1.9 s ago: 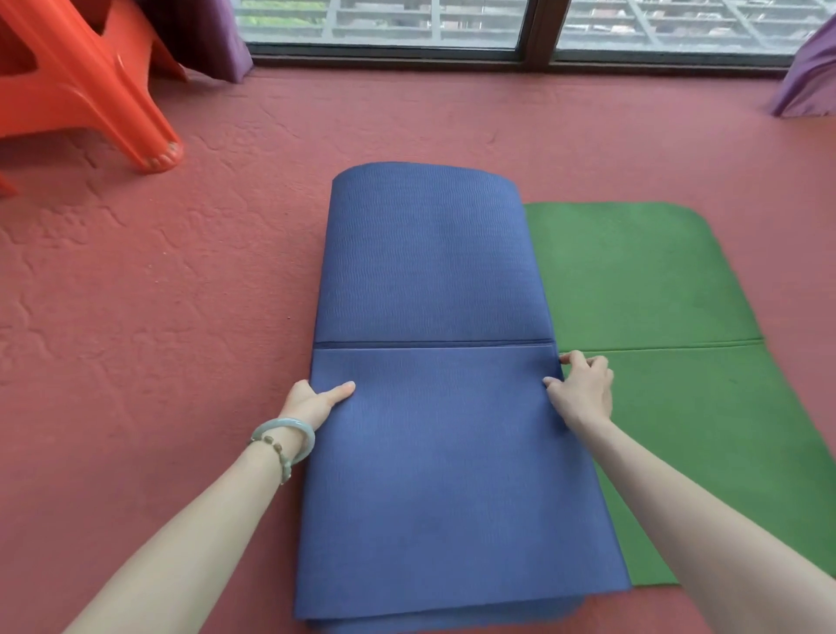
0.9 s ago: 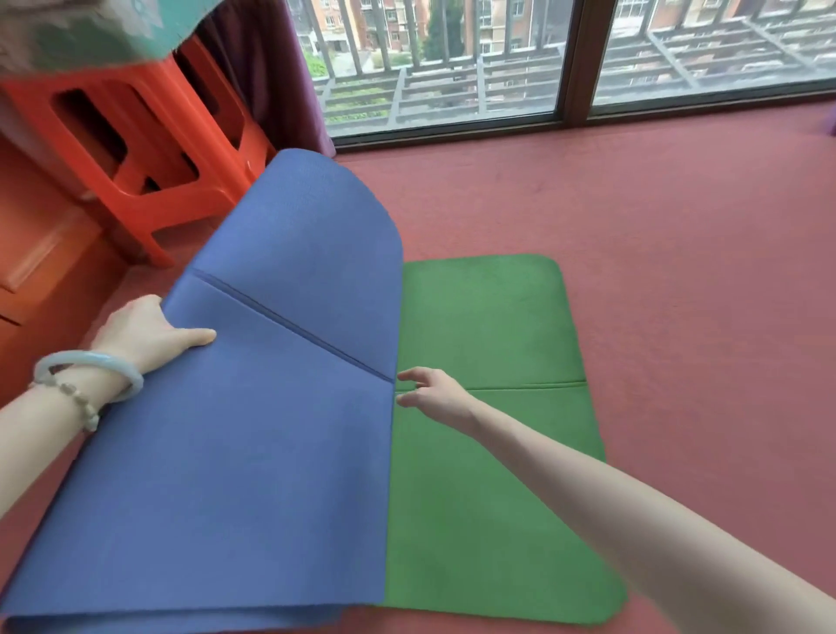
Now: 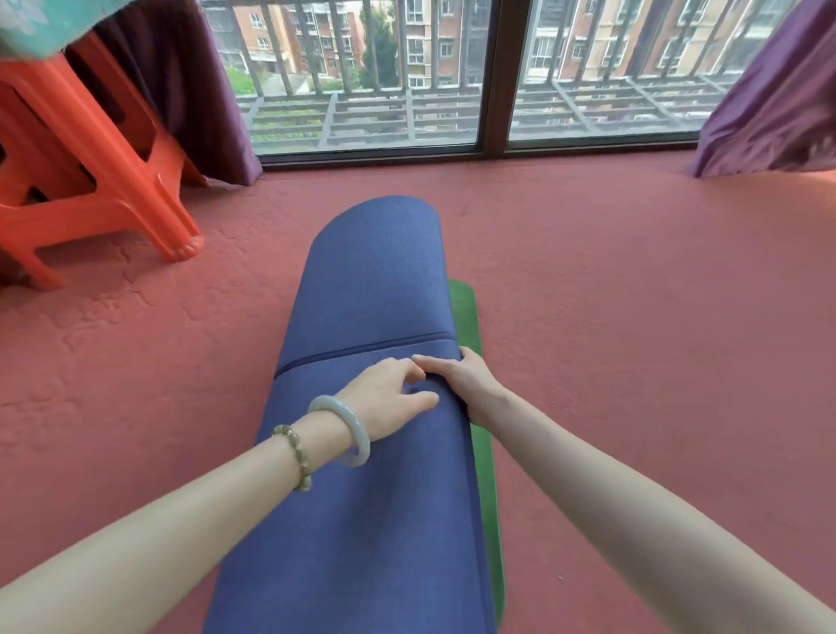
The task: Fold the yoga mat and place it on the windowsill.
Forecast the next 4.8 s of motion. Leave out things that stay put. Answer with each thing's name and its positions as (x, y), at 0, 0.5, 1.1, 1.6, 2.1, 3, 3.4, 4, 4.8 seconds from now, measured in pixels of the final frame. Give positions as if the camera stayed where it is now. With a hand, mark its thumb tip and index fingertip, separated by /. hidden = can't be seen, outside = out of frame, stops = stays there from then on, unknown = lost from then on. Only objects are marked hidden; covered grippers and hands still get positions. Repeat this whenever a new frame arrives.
blue and green yoga mat: (366, 359) (399, 392) (400, 401) (390, 404) (338, 217) hidden hidden hidden hidden
left hand: (434, 393)/(421, 375) (307, 403)/(279, 412) (334, 400)/(324, 406) (312, 413)/(316, 421) (174, 193)/(180, 187) unknown
right hand: (411, 361)/(421, 359) (476, 406)/(477, 407) (482, 411)/(481, 410) (472, 401)/(469, 410) (511, 191)/(503, 206) unknown

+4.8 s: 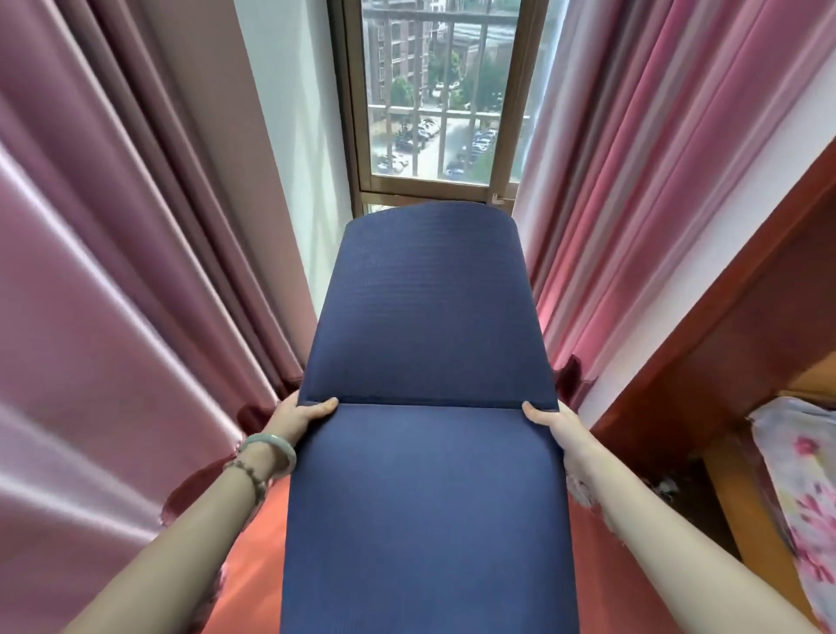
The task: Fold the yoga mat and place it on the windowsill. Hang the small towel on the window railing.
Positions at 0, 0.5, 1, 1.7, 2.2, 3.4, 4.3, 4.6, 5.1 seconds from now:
blue and green yoga mat: (428, 407) (417, 325) (436, 317) (442, 393) (437, 406) stops
left hand: (342, 405)/(339, 394) (360, 321)/(357, 319) (384, 319)/(380, 314) (406, 392)/(398, 388) (403, 406)/(399, 403) (430, 314)/(415, 285) (441, 394)/(408, 338) (466, 448)/(426, 379) outside/(583, 578)
right hand: (517, 407)/(519, 394) (481, 338)/(484, 335) (488, 327)/(492, 327) (480, 402)/(482, 398) (470, 412)/(472, 409) (473, 315)/(484, 288) (554, 399)/(574, 342) (597, 450)/(616, 380) outside/(811, 548)

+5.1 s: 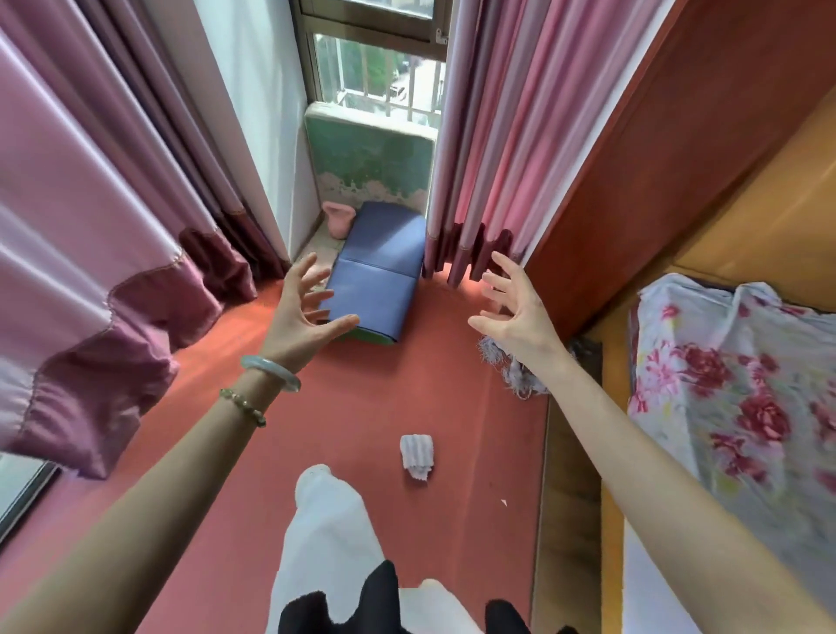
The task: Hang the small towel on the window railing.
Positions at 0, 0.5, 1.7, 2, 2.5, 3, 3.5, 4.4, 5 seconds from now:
small lilac striped towel: (417, 455) (417, 455) (417, 455) (415, 455) (411, 442) (355, 416) outside hidden hidden
left hand: (360, 322)/(318, 257) (387, 412)/(354, 350) (403, 475)/(397, 463) (410, 466)/(404, 461) (398, 443)/(396, 442) (342, 417)/(334, 416) outside unknown
right hand: (470, 319)/(492, 255) (480, 402)/(495, 346) (428, 466)/(426, 454) (425, 465)/(421, 456) (422, 443)/(419, 440) (377, 422)/(374, 418) outside unknown

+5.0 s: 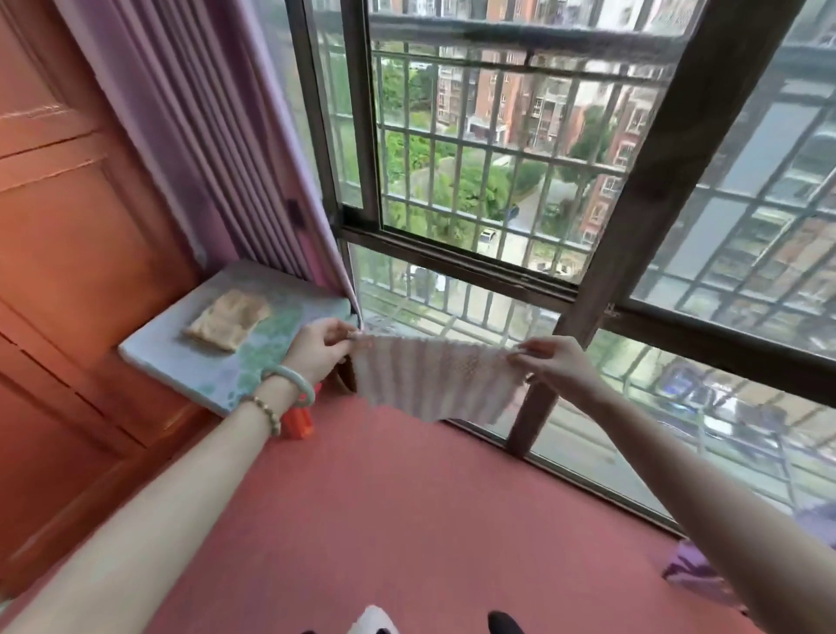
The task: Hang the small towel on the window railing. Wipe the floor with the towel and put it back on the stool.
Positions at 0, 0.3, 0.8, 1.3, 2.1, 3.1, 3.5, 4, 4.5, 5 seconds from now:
small lilac striped towel: (435, 376) (420, 318) (422, 249) (453, 240) (456, 266) stops
left hand: (359, 340)/(357, 336) (364, 282)/(363, 278) (387, 224)/(382, 216) (423, 216)/(418, 209) (451, 233)/(447, 229) (411, 236)/(410, 225) (302, 230)/(289, 226) (172, 297)/(146, 286) (178, 306)/(156, 300) (203, 327)/(187, 336)
right hand: (513, 357)/(511, 357) (484, 297)/(483, 298) (475, 251)/(473, 250) (499, 238)/(496, 234) (498, 249)/(503, 242) (427, 226)/(427, 221) (331, 237)/(328, 216) (226, 277)/(226, 254) (233, 275)/(233, 262) (244, 298)/(248, 289)

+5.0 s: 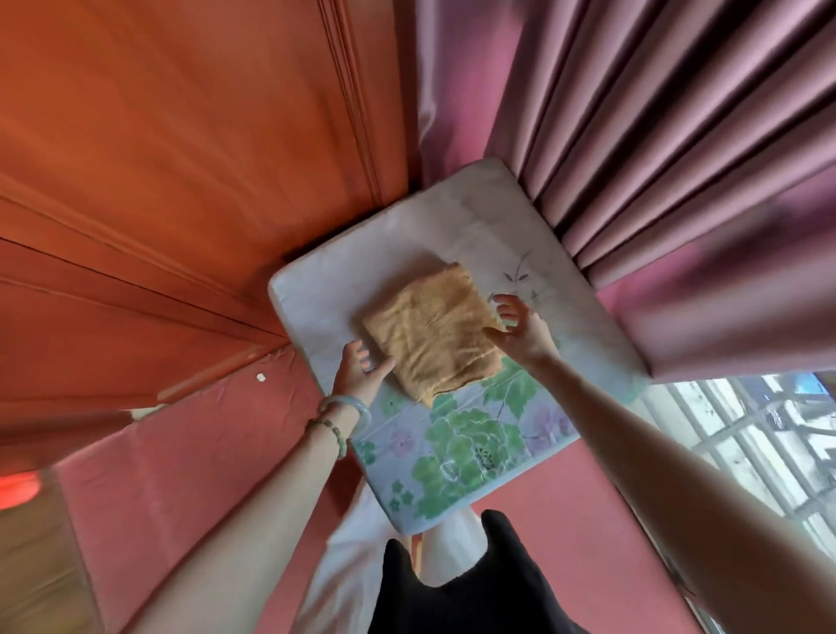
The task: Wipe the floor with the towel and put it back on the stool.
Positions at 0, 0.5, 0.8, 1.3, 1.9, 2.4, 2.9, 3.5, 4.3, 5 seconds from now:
tan towel: (435, 333) (434, 336) (433, 333) (418, 412) outside outside outside hidden hidden outside
left hand: (395, 360)/(364, 344) (408, 341)/(399, 337) (395, 337)/(381, 330) (357, 383)/(345, 363) outside outside outside unknown
right hand: (481, 332)/(492, 300) (461, 328)/(473, 316) (472, 340)/(482, 316) (470, 427)/(487, 389) outside outside outside unknown

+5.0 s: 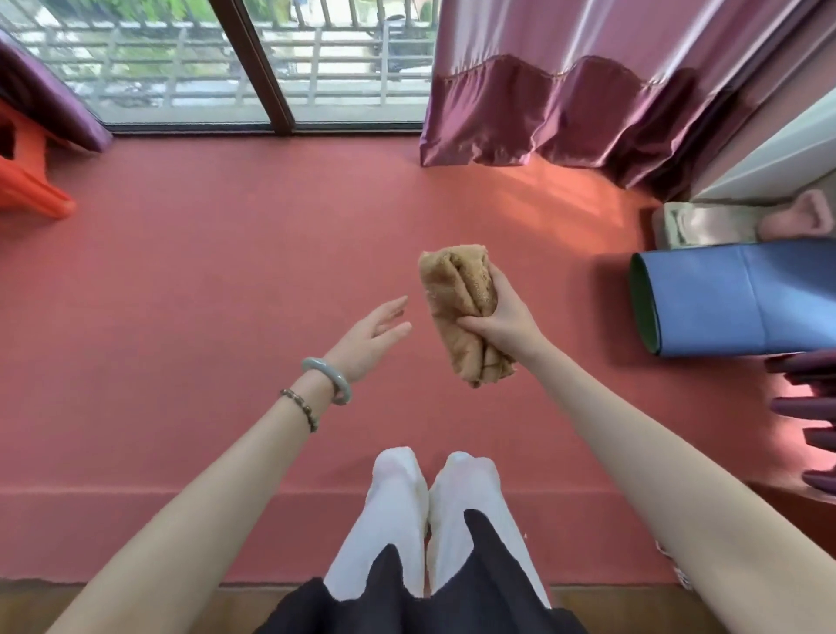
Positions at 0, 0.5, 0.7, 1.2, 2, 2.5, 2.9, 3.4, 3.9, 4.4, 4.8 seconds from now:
tan towel: (466, 314) (477, 316) (476, 326) (495, 326) (472, 299) (400, 317) (421, 315) (420, 318) (418, 330) (397, 326) (399, 321)
left hand: (407, 323)/(407, 296) (392, 346)/(382, 318) (397, 352)/(384, 325) (375, 356)/(369, 338) (374, 358)/(368, 340) (375, 357)/(368, 340) (348, 368)/(332, 353) (345, 372)/(326, 357) (347, 373)/(329, 358) stops
right hand: (459, 320)/(482, 258) (477, 322)/(488, 289) (475, 331)/(484, 302) (495, 332)/(498, 310) (476, 301)/(477, 282) (406, 324)/(397, 304) (424, 316)/(421, 303) (426, 325)/(416, 306) (426, 332)/(417, 318) (402, 331)/(394, 314) (406, 321)/(399, 308)

